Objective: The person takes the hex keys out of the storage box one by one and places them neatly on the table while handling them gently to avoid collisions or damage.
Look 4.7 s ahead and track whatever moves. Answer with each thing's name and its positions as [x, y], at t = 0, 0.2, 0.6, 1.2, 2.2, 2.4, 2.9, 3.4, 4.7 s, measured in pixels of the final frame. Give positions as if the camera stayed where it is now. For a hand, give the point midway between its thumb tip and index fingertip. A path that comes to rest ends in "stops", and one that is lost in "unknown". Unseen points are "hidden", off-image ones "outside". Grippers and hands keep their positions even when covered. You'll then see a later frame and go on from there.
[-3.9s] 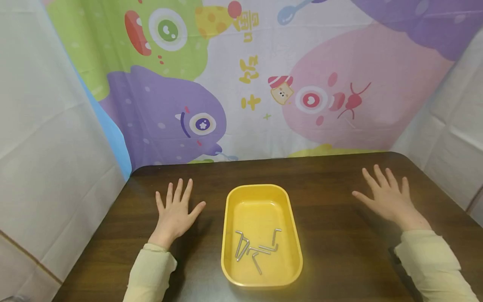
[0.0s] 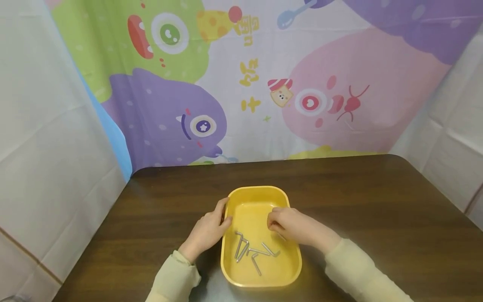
silver L-shaped hex key: [282, 237] [277, 239] [272, 229] [287, 211] [308, 227] [308, 228] stops
right hand: [267, 224] [267, 225] [269, 224] [281, 203] [295, 213] [295, 215] [297, 218] [298, 220] [298, 221]

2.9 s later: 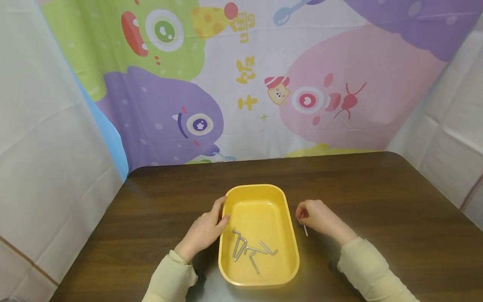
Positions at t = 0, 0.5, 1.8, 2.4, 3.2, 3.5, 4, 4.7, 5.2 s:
silver L-shaped hex key: [267, 248] [267, 248] [267, 248] [267, 248] [267, 248] [267, 248] [264, 247] [270, 258] [268, 257]
right hand: [294, 216] [296, 218] [295, 220] [289, 207] [267, 216] [261, 232] [267, 250] [276, 255] [274, 250]

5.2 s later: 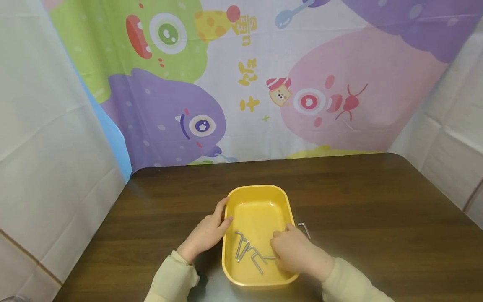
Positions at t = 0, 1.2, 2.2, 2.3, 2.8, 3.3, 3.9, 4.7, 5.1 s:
silver L-shaped hex key: [270, 258] [271, 256] [275, 242] [276, 237] [293, 210] [309, 215] [317, 225] [319, 229] [319, 229]
right hand: [276, 250] [271, 248] [271, 233] [272, 228] [288, 204] [302, 204] [307, 216] stops

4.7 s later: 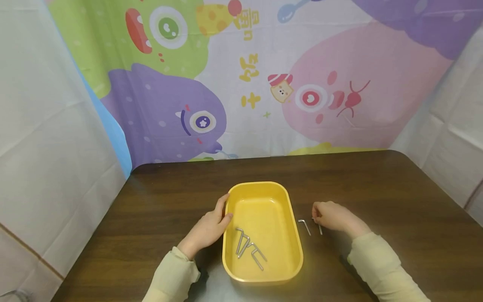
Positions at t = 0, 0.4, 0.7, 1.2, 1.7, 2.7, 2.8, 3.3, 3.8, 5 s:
right hand: [309, 216] [309, 216] [309, 216] [308, 216] [308, 216] [296, 204] [293, 204] [272, 221] [256, 238] [258, 253]

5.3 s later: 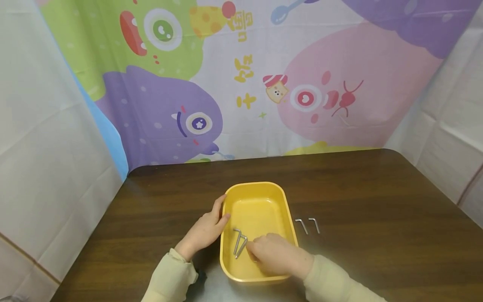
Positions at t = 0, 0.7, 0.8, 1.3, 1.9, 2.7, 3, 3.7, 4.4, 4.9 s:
silver L-shaped hex key: [255, 260] [254, 259] [254, 259] hidden hidden [276, 219] [287, 207] [300, 200] [312, 210] [321, 217]
right hand: [255, 253] [254, 253] [254, 253] [257, 249] [263, 232] [274, 213] [284, 203] [296, 198] [303, 201] [311, 208]

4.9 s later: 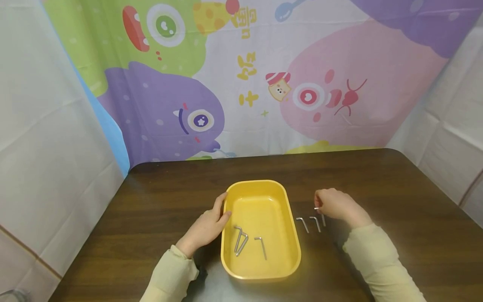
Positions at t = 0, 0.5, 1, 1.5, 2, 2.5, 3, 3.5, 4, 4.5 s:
right hand: [313, 207] [317, 211] [318, 212] [318, 212] [315, 207] [303, 196] [272, 204] [253, 228] [259, 239] [259, 238]

